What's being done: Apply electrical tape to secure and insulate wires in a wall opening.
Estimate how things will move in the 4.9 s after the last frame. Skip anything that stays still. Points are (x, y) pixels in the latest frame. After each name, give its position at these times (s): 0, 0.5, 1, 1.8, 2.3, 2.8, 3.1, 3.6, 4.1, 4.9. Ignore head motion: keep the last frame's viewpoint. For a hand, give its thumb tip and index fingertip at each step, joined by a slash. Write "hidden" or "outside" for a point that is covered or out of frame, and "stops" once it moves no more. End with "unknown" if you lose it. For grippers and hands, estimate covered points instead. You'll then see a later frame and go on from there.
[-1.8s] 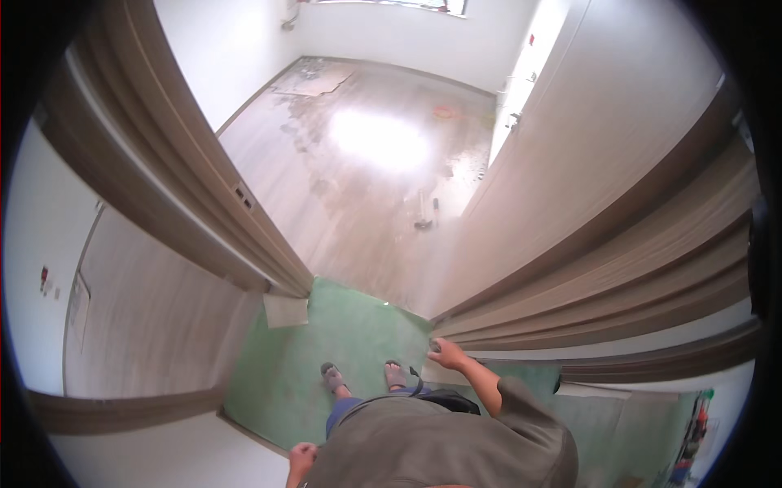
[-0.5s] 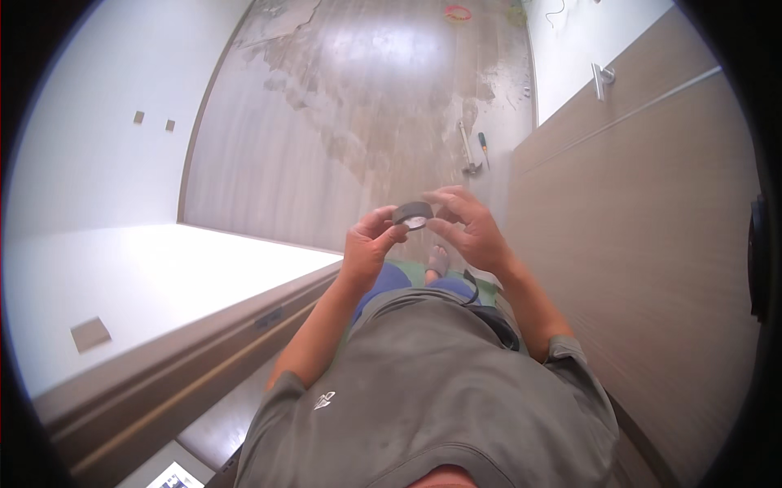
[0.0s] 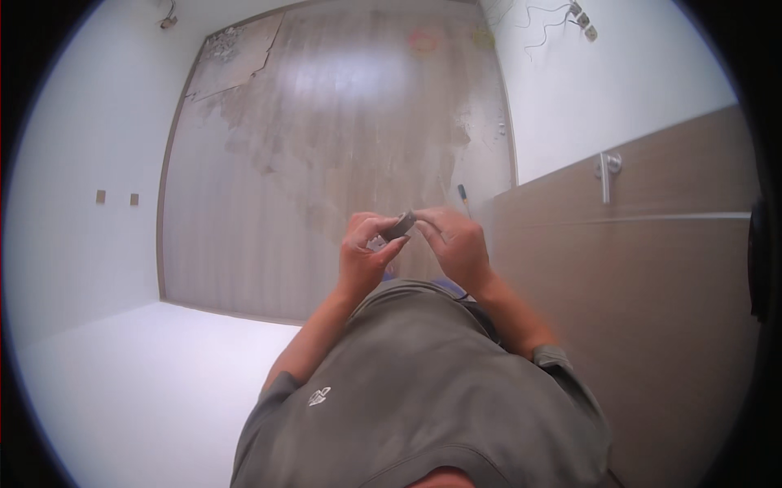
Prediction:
black electrical tape roll: (398, 227) (376, 88) outside outside (571, 28) (585, 33) (585, 28) (584, 30) (580, 33) (564, 27)
left hand: (403, 241)/(396, 223) (373, 99)/(373, 83) outside outside outside (569, 26)/(570, 30) (571, 29)/(570, 32) (571, 30)/(569, 33) (576, 33)/(572, 36) (566, 25)/(563, 27)
right hand: (424, 223)/(421, 214) (395, 82)/(398, 83) outside outside (569, 26)/(576, 33) (585, 34)/(592, 37) (585, 31)/(592, 31) (583, 33)/(591, 32) (580, 37)/(588, 38) (568, 26)/(561, 29)

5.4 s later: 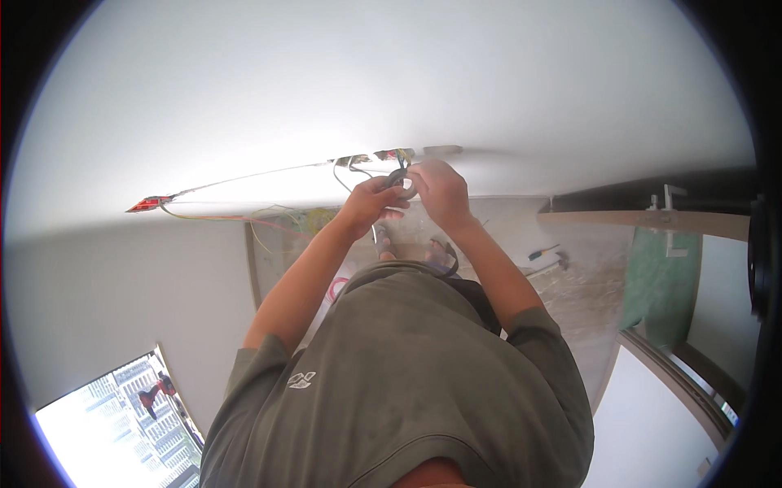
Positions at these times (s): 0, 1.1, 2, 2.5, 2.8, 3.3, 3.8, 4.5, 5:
black electrical tape roll: (402, 183) (411, 162) (436, 170) (397, 184) (389, 182) (420, 159) (432, 164) (409, 186) (408, 183)
left hand: (399, 186)/(402, 186) (396, 180)/(396, 156) (411, 159)/(407, 175) (389, 182)/(389, 186) (385, 178)/(387, 175) (398, 178)/(403, 155) (398, 174)/(408, 176) (410, 159)/(416, 169) (412, 158)/(422, 169)
right hand: (413, 176)/(414, 169) (425, 172)/(436, 157) (432, 177)/(450, 183) (403, 187)/(401, 207) (403, 172)/(412, 187) (416, 175)/(428, 160) (435, 171)/(437, 183) (410, 194)/(425, 213) (409, 192)/(419, 218)

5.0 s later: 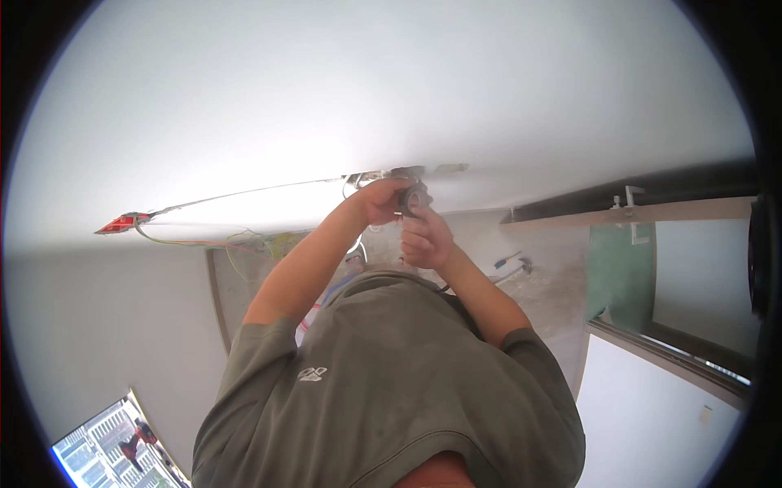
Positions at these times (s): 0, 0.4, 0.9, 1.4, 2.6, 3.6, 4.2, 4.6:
black electrical tape roll: (415, 200) (407, 195) (435, 179) (424, 201) (418, 198) (405, 207) (440, 183) (438, 190)
right hand: (416, 209)/(428, 233) (422, 195)/(421, 177) (443, 186)/(448, 174) (425, 207)/(417, 224) (422, 204)/(428, 193) (415, 204)/(405, 187) (447, 187)/(448, 179) (440, 197)/(442, 200)

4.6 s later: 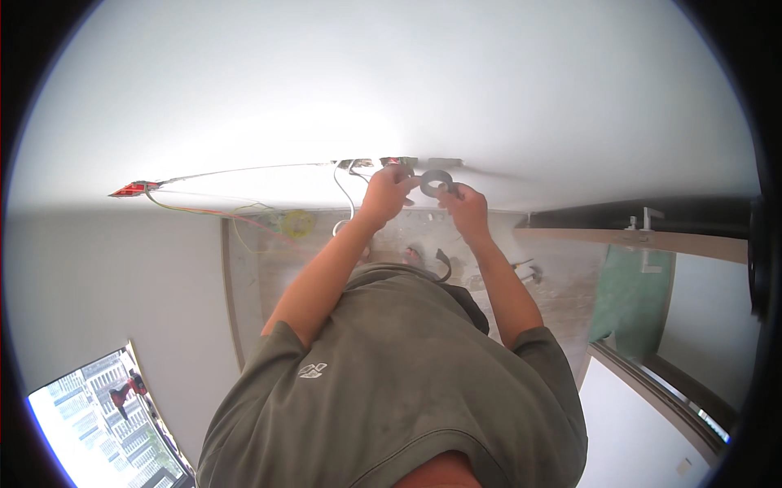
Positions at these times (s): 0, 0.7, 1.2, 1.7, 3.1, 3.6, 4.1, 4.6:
black electrical tape roll: (436, 183) (389, 178) (399, 178) (418, 191) (387, 177) (418, 179) (402, 191) (385, 173)
left hand: (416, 180)/(412, 176) (412, 181)/(380, 192) (402, 191)/(390, 163) (403, 188)/(391, 176) (403, 190)/(374, 170) (399, 188)/(393, 180) (406, 180)/(392, 173) (405, 186)/(378, 173)
right hand: (436, 191)/(440, 194) (379, 198)/(376, 212) (401, 184)/(406, 163) (420, 199)/(428, 193) (399, 183)/(405, 165) (419, 186)/(430, 182) (392, 201)/(391, 215) (407, 192)/(409, 196)

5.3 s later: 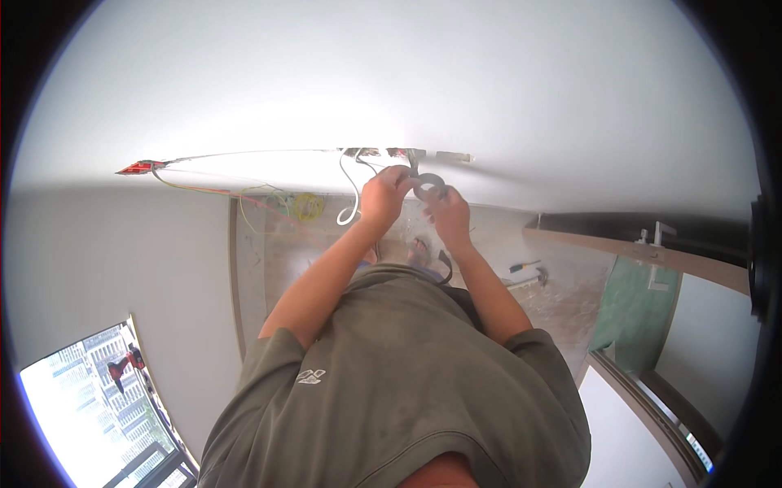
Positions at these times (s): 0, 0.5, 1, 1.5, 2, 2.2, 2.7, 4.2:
black electrical tape roll: (429, 188) (397, 187) (413, 164) (444, 177) (408, 182) (412, 175) (445, 180) (445, 177)
left hand: (413, 181)/(404, 173) (397, 188)/(397, 187) (386, 164)/(401, 162) (419, 157)/(430, 164) (422, 162)/(423, 171) (418, 165)/(421, 171) (423, 177)/(424, 173) (416, 167)/(426, 167)
right hand: (425, 191)/(430, 196) (391, 197)/(386, 217) (424, 172)/(427, 150) (446, 185)/(449, 183) (415, 187)/(419, 179) (428, 179)/(422, 162) (443, 186)/(451, 181) (444, 183)/(451, 182)

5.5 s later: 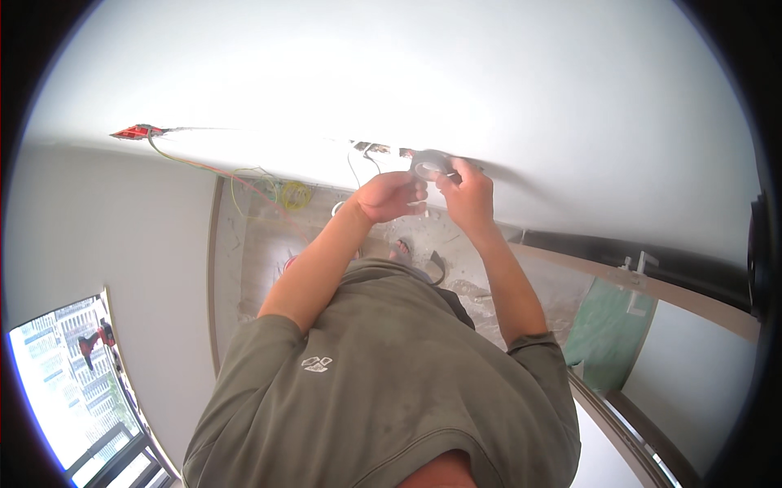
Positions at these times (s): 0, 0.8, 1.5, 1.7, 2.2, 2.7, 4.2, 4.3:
black electrical tape roll: (431, 166) (428, 185) (413, 175) (424, 168) (431, 184) (421, 190) (416, 240) (395, 235)
left hand: (413, 172)/(422, 179) (425, 176)/(410, 165) (416, 187)/(398, 161) (414, 184)/(407, 156) (416, 167)/(415, 177) (412, 169)/(404, 175) (398, 218)/(406, 193) (384, 236)/(398, 216)
right hand: (437, 174)/(443, 162) (417, 189)/(424, 198) (435, 185)/(436, 170) (431, 182)/(436, 160) (431, 194)/(434, 182) (426, 166)/(411, 179) (434, 231)/(416, 227) (418, 224)/(398, 220)

